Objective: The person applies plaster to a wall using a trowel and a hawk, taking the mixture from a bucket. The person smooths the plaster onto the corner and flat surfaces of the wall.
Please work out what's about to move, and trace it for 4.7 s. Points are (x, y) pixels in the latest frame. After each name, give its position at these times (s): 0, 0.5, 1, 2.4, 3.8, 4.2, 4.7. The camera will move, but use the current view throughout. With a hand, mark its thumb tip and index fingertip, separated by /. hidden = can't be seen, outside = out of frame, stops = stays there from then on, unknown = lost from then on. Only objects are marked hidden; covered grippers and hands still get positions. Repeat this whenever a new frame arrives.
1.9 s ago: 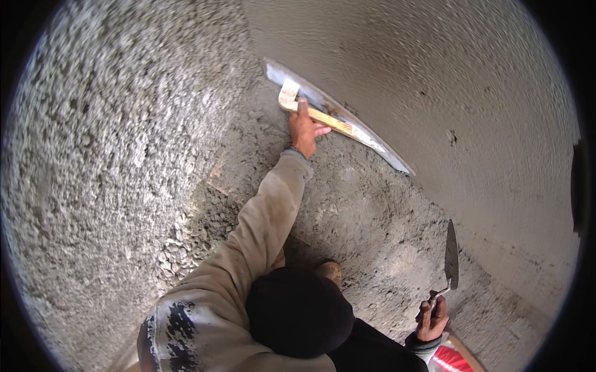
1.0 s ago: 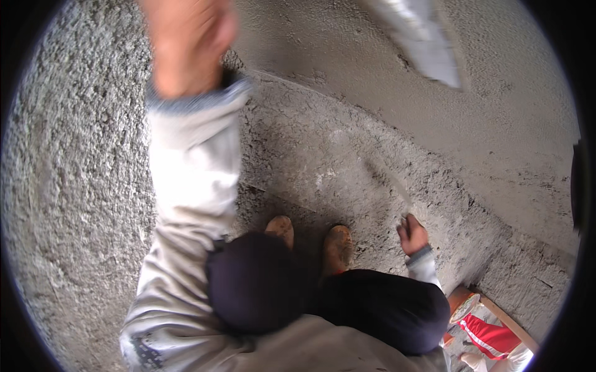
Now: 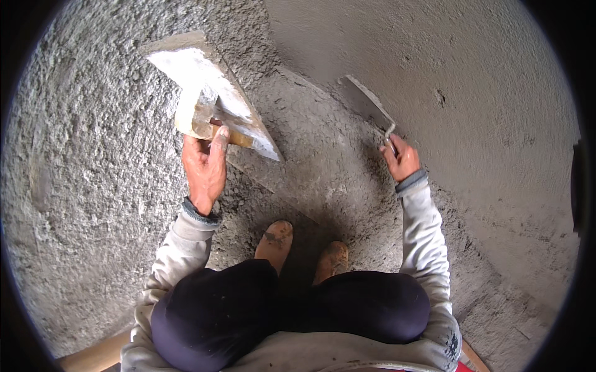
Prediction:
large rectangular finishing trowel with wooden handle: (216, 100) (223, 91) (391, 91) (390, 89) (216, 122) (215, 122) (241, 103)
small pointed masonry trowel: (372, 110) (367, 99) (494, 233) (456, 250) (355, 109) (348, 108) (378, 109)
left hand: (223, 129)/(218, 121) (227, 117)/(220, 109) (381, 104)/(380, 97) (374, 96)/(374, 86) (223, 156)/(218, 140) (222, 156)/(218, 142) (246, 134)/(239, 126)
right hand: (384, 148)/(387, 141) (372, 130)/(375, 126) (466, 266)/(469, 257) (432, 283)/(435, 279) (359, 142)/(362, 138) (354, 140)/(358, 135) (388, 146)/(388, 142)

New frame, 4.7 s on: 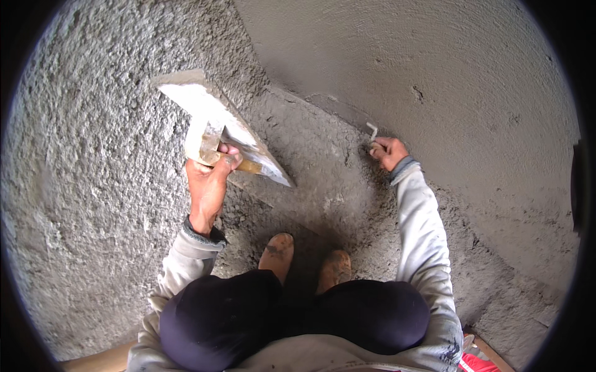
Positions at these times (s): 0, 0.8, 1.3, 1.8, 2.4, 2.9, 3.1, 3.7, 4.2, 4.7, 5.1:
large rectangular finishing trowel with wooden handle: (223, 128) (363, 106) (369, 111) (371, 130) (333, 20) (365, 121) (407, 131) (233, 115) (185, 175) (198, 159) (286, 157)
small pointed masonry trowel: (359, 117) (474, 251) (444, 246) (435, 245) (426, 231) (421, 248) (418, 249) (388, 189) (371, 159) (358, 119) (397, 161)
left hand: (231, 156)/(224, 149) (341, 109)/(338, 108) (342, 116)/(341, 111) (350, 134)/(349, 130) outside (346, 125)/(345, 119) (395, 139)/(390, 133) (182, 123)/(187, 112) (196, 201)/(189, 190) (204, 174)/(201, 165) (274, 151)/(273, 144)
right hand: (373, 152)/(373, 148) (453, 285)/(455, 278) (430, 282)/(432, 277) (420, 281)/(422, 276) (413, 268)/(414, 264) (408, 283)/(411, 279) (405, 283)/(407, 280) (396, 222)/(400, 209) (378, 190)/(382, 176) (380, 153)/(381, 144) (407, 195)/(411, 185)

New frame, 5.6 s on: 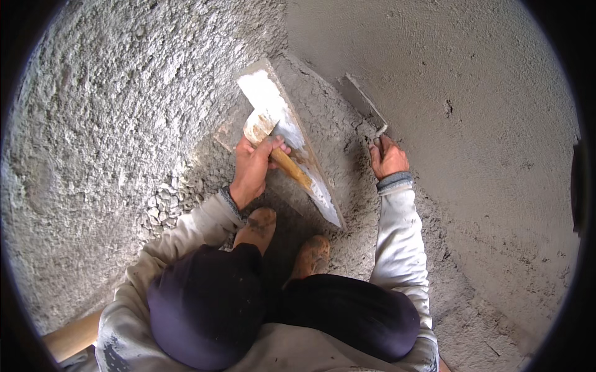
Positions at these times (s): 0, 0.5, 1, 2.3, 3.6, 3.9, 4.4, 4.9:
large rectangular finishing trowel with wooden handle: (289, 144) (301, 144) (368, 121) (363, 108) (248, 68) (281, 85) (372, 85) (466, 19)
small pointed masonry trowel: (369, 110) (367, 102) (451, 199) (422, 244) (391, 157) (447, 138) (464, 182) (465, 214)
left hand: (279, 137)/(276, 133) (290, 141)/(292, 138) (349, 110)/(345, 105) (336, 97)/(333, 94) (236, 103)/(241, 69) (270, 116)/(278, 88) (352, 111)/(363, 86) (486, 13)/(466, 8)
right hand: (374, 147)/(380, 142) (373, 134)/(378, 131) (433, 239)/(432, 237) (405, 279)/(407, 279) (391, 196)/(401, 185) (436, 195)/(439, 185) (458, 231)/(463, 221) (446, 254)/(453, 248)

